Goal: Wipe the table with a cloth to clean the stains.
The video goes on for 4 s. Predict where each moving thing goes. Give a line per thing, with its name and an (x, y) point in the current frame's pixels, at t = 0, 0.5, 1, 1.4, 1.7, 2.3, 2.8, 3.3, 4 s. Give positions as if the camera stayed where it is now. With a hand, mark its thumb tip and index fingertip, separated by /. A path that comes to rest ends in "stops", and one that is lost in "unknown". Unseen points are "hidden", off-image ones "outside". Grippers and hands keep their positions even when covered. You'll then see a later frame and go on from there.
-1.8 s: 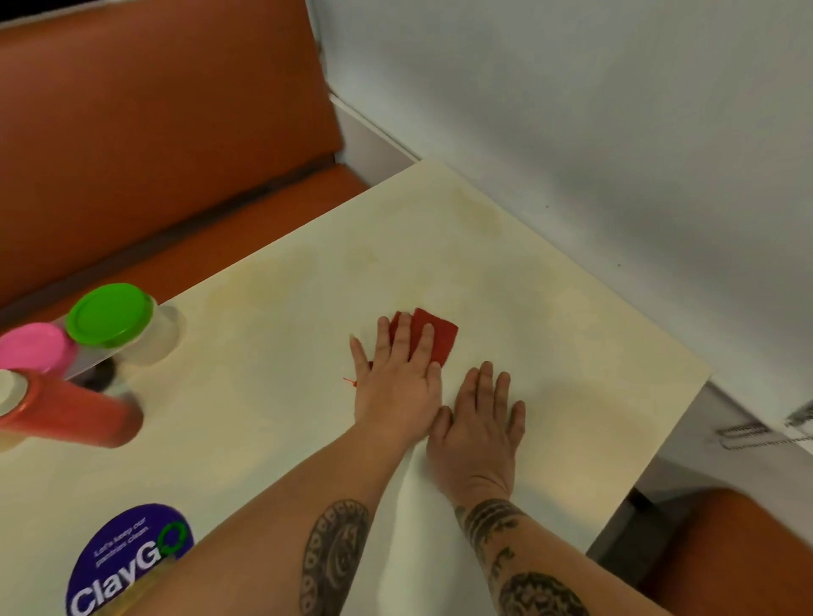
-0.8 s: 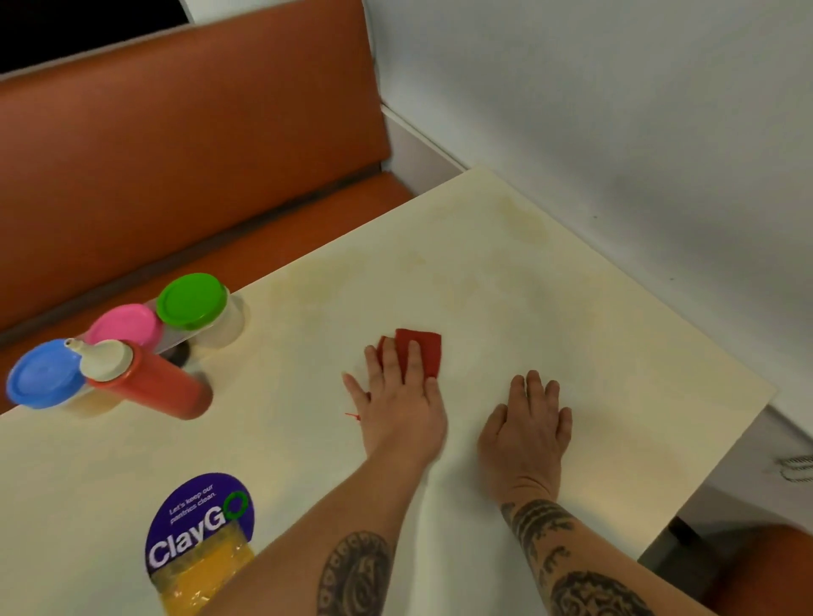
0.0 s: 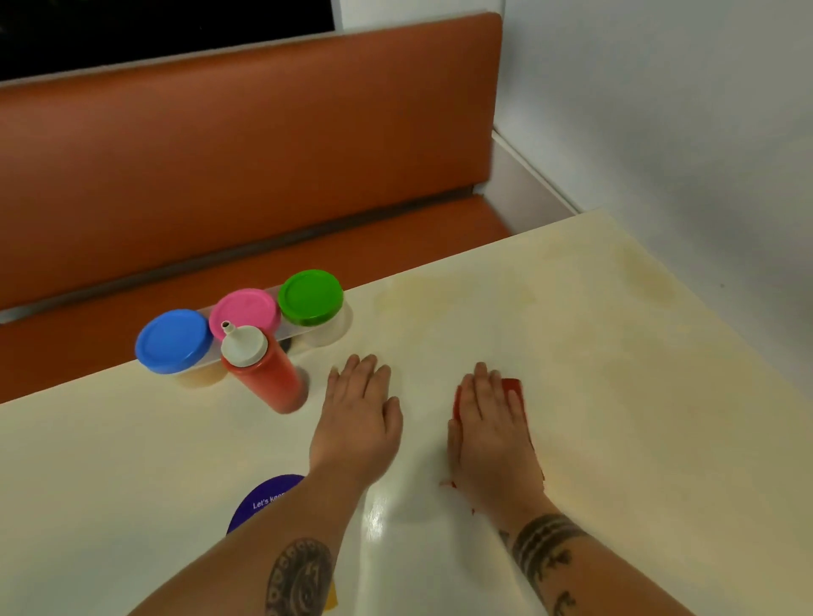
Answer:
red cloth: (493, 422) (441, 354) (409, 302) (390, 289) (419, 284) (420, 288) (436, 344) (502, 437) (489, 436)
left hand: (389, 394)/(385, 360) (391, 392)/(387, 356) (392, 390)/(389, 360) (390, 398)/(387, 375) (389, 400)/(384, 376) (390, 398)/(383, 373) (390, 397)/(381, 370) (391, 398)/(384, 365) (456, 381)/(469, 371)
right hand: (457, 415)/(470, 378) (426, 365)/(431, 323) (398, 310)/(395, 283) (377, 293)/(372, 271) (406, 288)/(406, 264) (404, 295)/(406, 267) (424, 355)/(421, 327) (472, 445)/(485, 403) (526, 394)/(491, 390)

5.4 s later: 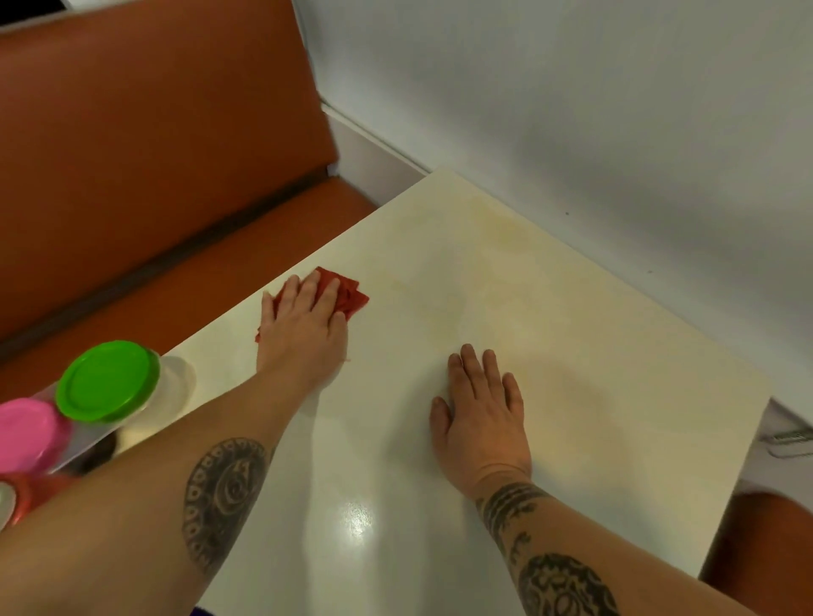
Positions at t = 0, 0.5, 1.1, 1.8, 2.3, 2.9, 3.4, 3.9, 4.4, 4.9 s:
red cloth: (318, 302) (328, 289) (339, 265) (360, 290) (375, 317) (411, 412) (398, 400) (407, 381) (422, 398) (501, 382)
left hand: (341, 304)/(331, 274) (349, 290)/(338, 259) (362, 261)/(350, 234) (378, 293)/(384, 265) (396, 320)/(393, 286) (378, 379)/(372, 347) (319, 375)/(310, 355) stops
right hand: (446, 397)/(455, 351) (445, 396)/(454, 349) (438, 401)/(453, 368) (446, 395)/(455, 348) (442, 396)/(457, 350) (442, 406)/(440, 363) (383, 396)/(402, 383) (371, 388)/(398, 333) (375, 420)/(405, 353) (460, 381)/(498, 340)

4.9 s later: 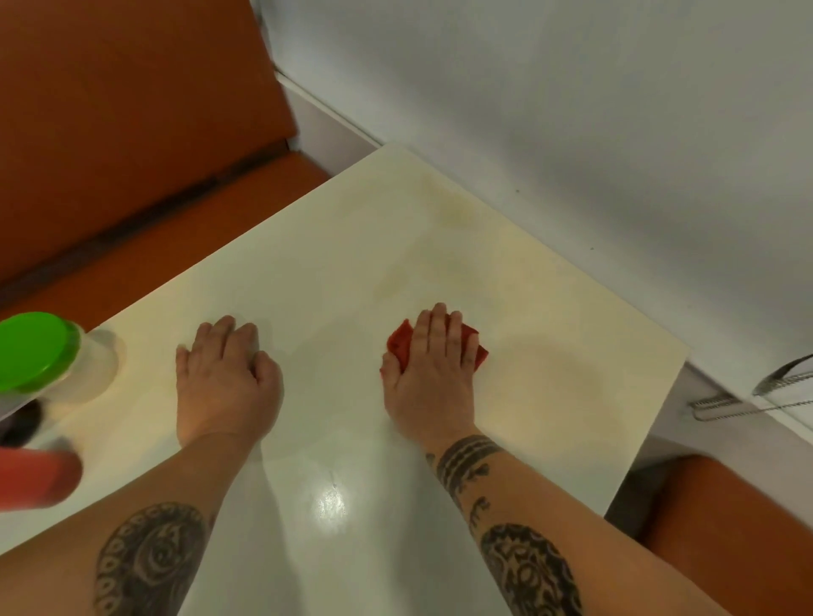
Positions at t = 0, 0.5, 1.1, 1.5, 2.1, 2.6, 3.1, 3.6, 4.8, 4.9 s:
red cloth: (434, 352) (506, 367) (550, 411) (549, 411) (595, 344) (555, 312) (552, 312) (532, 284) (632, 345) (642, 355)
left hand: (256, 352)/(248, 330) (259, 351)/(248, 330) (267, 357)/(261, 335) (427, 354)/(428, 334) (433, 361)/(428, 336) stops
right hand: (393, 351)/(434, 312) (471, 362)/(505, 327) (521, 405)/(554, 365) (521, 405)/(552, 363) (573, 333)/(595, 303) (540, 310)/(548, 276) (540, 309)/(545, 275) (516, 281)/(519, 251) (614, 331)/(636, 308) (626, 341)/(656, 320)

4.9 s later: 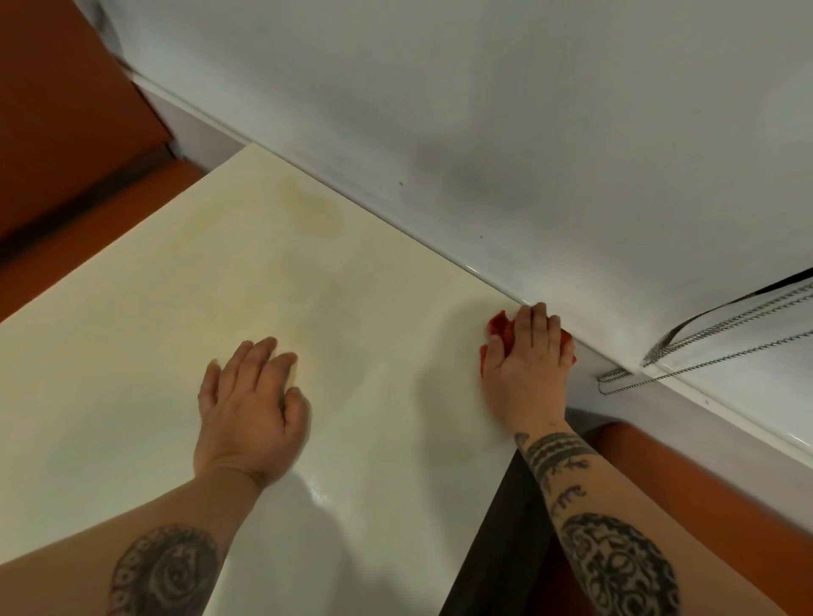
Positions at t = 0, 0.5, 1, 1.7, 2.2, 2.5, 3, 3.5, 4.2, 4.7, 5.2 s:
red cloth: (526, 344) (536, 333) (531, 348) (466, 347) (406, 358) (401, 335) (363, 388) (363, 388) (333, 392) (196, 338) (222, 316)
left hand: (287, 393)/(288, 363) (289, 393)/(290, 362) (288, 394)/(291, 362) (289, 393)/(292, 362) (288, 392)/(291, 360) (286, 393)/(289, 361) (285, 391)/(286, 358) (290, 390)/(291, 362) (357, 428)/(351, 375) (239, 346)/(196, 310) (254, 320)/(231, 285)
right hand: (500, 337)/(531, 309) (506, 322)/(544, 302) (506, 335)/(549, 317) (429, 336)/(467, 307) (372, 368)/(389, 318) (357, 336)/(388, 297) (430, 368)/(450, 325) (436, 392)/(464, 352) stops

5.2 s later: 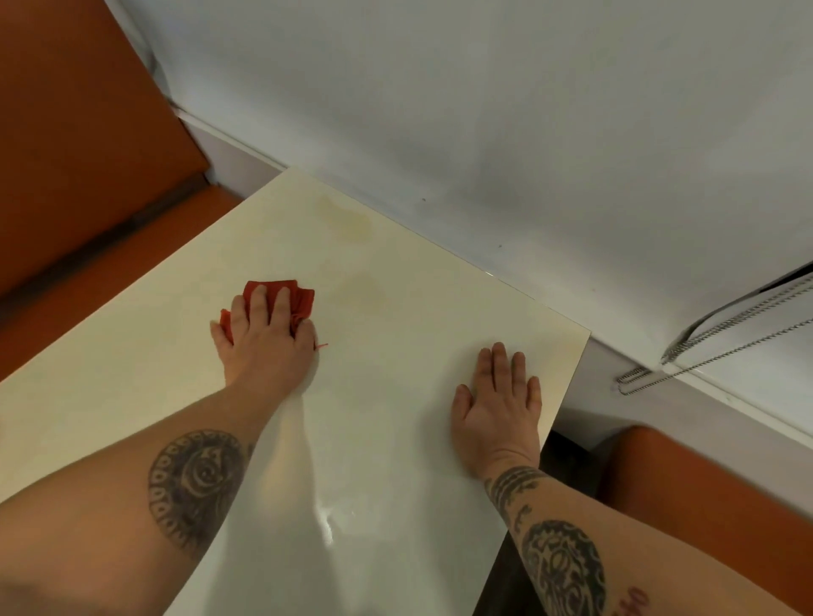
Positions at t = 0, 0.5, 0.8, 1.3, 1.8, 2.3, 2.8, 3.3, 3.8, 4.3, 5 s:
red cloth: (269, 318) (324, 320) (380, 338) (390, 356) (390, 356) (404, 312) (391, 298) (370, 292) (326, 289) (348, 294) (320, 280)
left hand: (300, 320)/(278, 289) (353, 327)/(337, 293) (413, 356)/(393, 313) (268, 333)/(257, 310) (255, 339)/(235, 313) (257, 334)/(234, 311) (258, 334)/(233, 310) (257, 331)/(233, 309) (257, 331)/(233, 310) (258, 332)/(234, 309) (174, 301)/(160, 286)
right hand: (466, 383)/(492, 345) (467, 384)/(493, 346) (467, 385)/(493, 347) (466, 384)/(494, 346) (444, 364)/(454, 333) (367, 302)/(390, 269) (354, 288)/(368, 251) (339, 284)/(358, 252) (293, 284)/(294, 259) (312, 286)/(319, 256) (282, 271)/(291, 239)

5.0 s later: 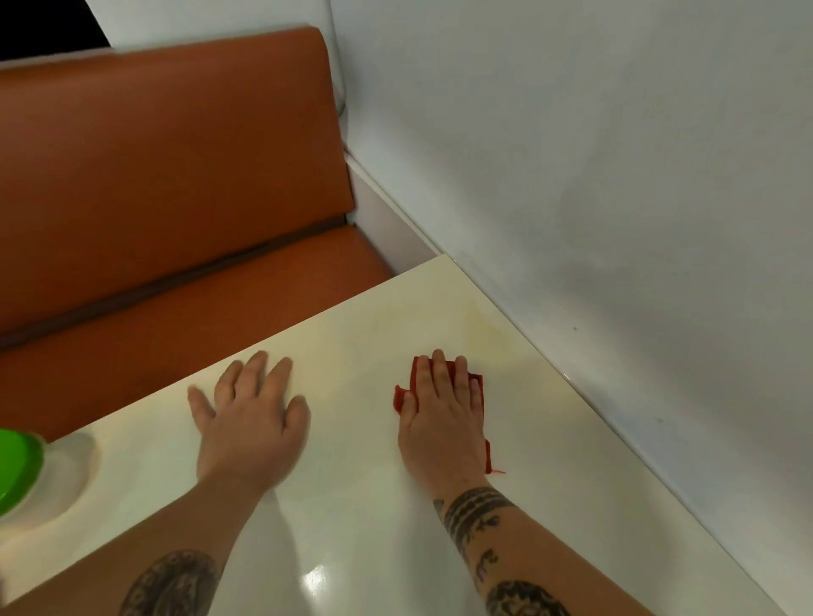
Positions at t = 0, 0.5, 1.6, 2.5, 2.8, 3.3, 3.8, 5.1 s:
red cloth: (442, 401) (417, 322) (376, 331) (485, 447) (539, 476) (552, 426) (534, 391) (488, 339)
left hand: (296, 390)/(285, 357) (298, 390)/(284, 356) (287, 387)/(278, 361) (286, 391)/(281, 365) (309, 398)/(313, 365) (421, 387)/(404, 358) (418, 384)/(403, 354) (419, 383)/(393, 341)
right hand: (412, 388)/(429, 349) (385, 312)/(404, 285) (339, 326)/(350, 295) (455, 452)/(455, 404) (514, 476)/(520, 427) (531, 414)/(547, 380) (516, 378)/(533, 350) (464, 327)/(476, 299)

